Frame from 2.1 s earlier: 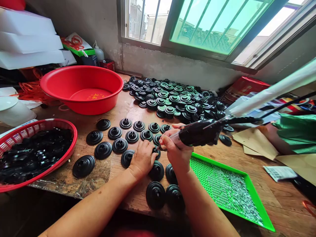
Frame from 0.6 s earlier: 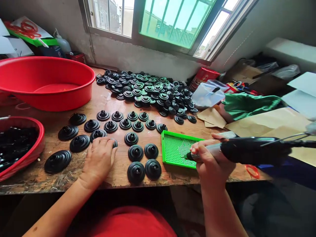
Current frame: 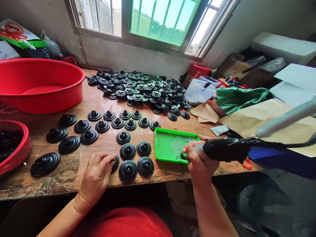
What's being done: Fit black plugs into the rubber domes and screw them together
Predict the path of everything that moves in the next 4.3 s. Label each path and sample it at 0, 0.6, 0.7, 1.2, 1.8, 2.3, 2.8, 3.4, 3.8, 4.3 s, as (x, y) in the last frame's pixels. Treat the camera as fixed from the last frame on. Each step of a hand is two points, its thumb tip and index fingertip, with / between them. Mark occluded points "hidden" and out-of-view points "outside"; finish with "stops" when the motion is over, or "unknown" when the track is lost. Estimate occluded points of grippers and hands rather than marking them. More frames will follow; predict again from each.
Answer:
electric screwdriver: (220, 149) (225, 155) (225, 156) (232, 157) (169, 137) (161, 136) (155, 138) (149, 113) stops
black rubber dome: (145, 167) (145, 167) (145, 167) (145, 167) (145, 167) (145, 167) (145, 167) (145, 167) (142, 170) (138, 176)
left hand: (111, 162)/(116, 156) (112, 162)/(112, 156) (112, 162)/(112, 156) (113, 162)/(111, 154) (114, 161)/(114, 157) (112, 162)/(114, 158) (111, 161)/(114, 158) (112, 154)/(112, 152) (129, 149)/(129, 144) (123, 152)/(124, 152)
right hand: (187, 144)/(195, 141) (188, 146)/(198, 144) (187, 147)/(198, 145) (191, 146)/(207, 141) (107, 148)/(115, 138) (103, 148)/(110, 143) (102, 149)/(107, 141) (163, 133)/(182, 119) (127, 181)/(127, 162) (122, 181)/(124, 175)

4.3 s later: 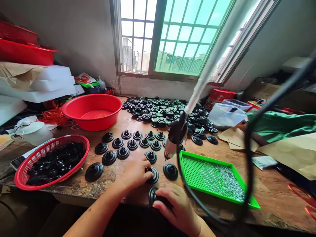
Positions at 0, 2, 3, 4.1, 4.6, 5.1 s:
green screw tray: (215, 178) (215, 178) (215, 178) (219, 173) (211, 178) (190, 165)
black rubber dome: (179, 148) (179, 148) (179, 148) (179, 148) (179, 148) (165, 160)
left hand: (153, 171)/(153, 171) (102, 109)/(102, 114) (151, 186)/(154, 170) (146, 145)/(149, 139) unknown
right hand: (156, 200)/(157, 194) (108, 97)/(110, 97) (168, 177)/(163, 176) (189, 177)/(186, 170) (187, 192)/(186, 194) (208, 196)/(209, 205)

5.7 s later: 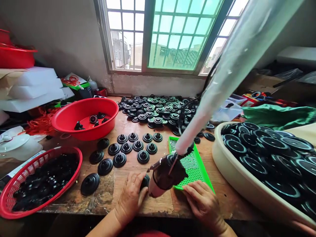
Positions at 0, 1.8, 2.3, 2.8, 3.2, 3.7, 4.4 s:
electric screwdriver: (165, 175) (165, 175) (165, 175) (193, 164) (205, 160) (209, 145) (206, 147)
black rubber dome: (144, 182) (135, 190) (144, 192) (156, 188) stops
left hand: (143, 186)/(147, 174) (136, 197)/(137, 181) (143, 198)/(145, 185) (158, 188)/(158, 182) stops

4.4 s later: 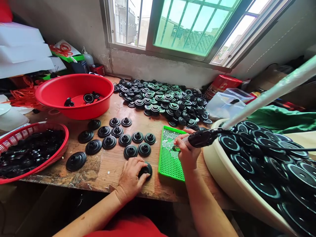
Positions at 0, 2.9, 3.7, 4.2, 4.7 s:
electric screwdriver: (198, 140) hidden hidden (210, 147) (205, 148)
black rubber dome: (145, 171) (143, 171) (143, 170) (146, 180) (146, 180)
black rubber dome: (144, 149) (144, 149) (144, 149) (145, 150) (148, 161)
left hand: (146, 172)/(147, 166) (146, 172)/(147, 167) (146, 172)/(147, 169) (147, 156)/(151, 150) (149, 161)/(154, 158)

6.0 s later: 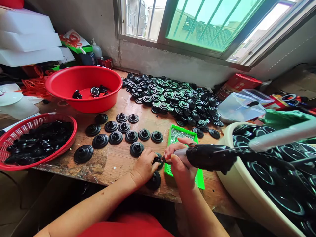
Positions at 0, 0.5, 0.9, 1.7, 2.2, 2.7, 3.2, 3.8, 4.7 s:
electric screwdriver: (203, 157) (192, 151) (238, 158) (222, 152) (242, 153) (196, 135) (190, 133) (235, 156) (231, 160)
black rubber dome: (137, 149) (137, 149) (137, 149) (137, 149) (137, 149) (137, 149) (137, 149) (137, 150) (141, 161)
black rubber dome: (157, 137) (157, 137) (157, 137) (158, 147) stops
left hand: (157, 162)/(159, 160) (157, 161)/(159, 160) (160, 159)/(159, 155) (159, 147)/(160, 148) (157, 146)/(159, 145) (157, 147)/(159, 146) (157, 147)/(159, 146) (144, 149)/(145, 144) (143, 161)/(144, 155)
right hand: (170, 153)/(175, 144) (164, 150)/(172, 144) (191, 147)/(201, 137) (194, 144)/(204, 138) (198, 144)/(210, 133) (170, 134)/(178, 126) (164, 134)/(173, 129) (200, 148)/(213, 139) (200, 151)/(210, 144)

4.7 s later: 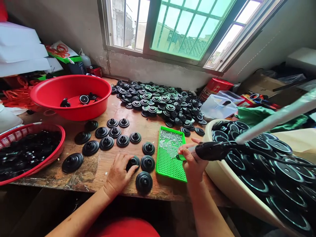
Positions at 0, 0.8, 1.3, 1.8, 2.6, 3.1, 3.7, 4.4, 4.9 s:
electric screwdriver: (207, 151) (159, 149) (175, 150) (196, 152) (204, 147) (211, 149) (162, 131) (185, 136) (205, 140)
black rubber dome: (135, 138) (135, 138) (135, 138) (135, 138) (136, 147) stops
left hand: (134, 163)/(135, 158) (133, 163)/(134, 161) (132, 162)/(134, 160) (135, 165)/(133, 161) (137, 145)/(140, 145) (136, 146)/(138, 142) (137, 147)/(139, 144) (136, 146)/(139, 144) (125, 139)/(128, 135)
right hand: (182, 147)/(191, 140) (133, 152)/(139, 141) unknown

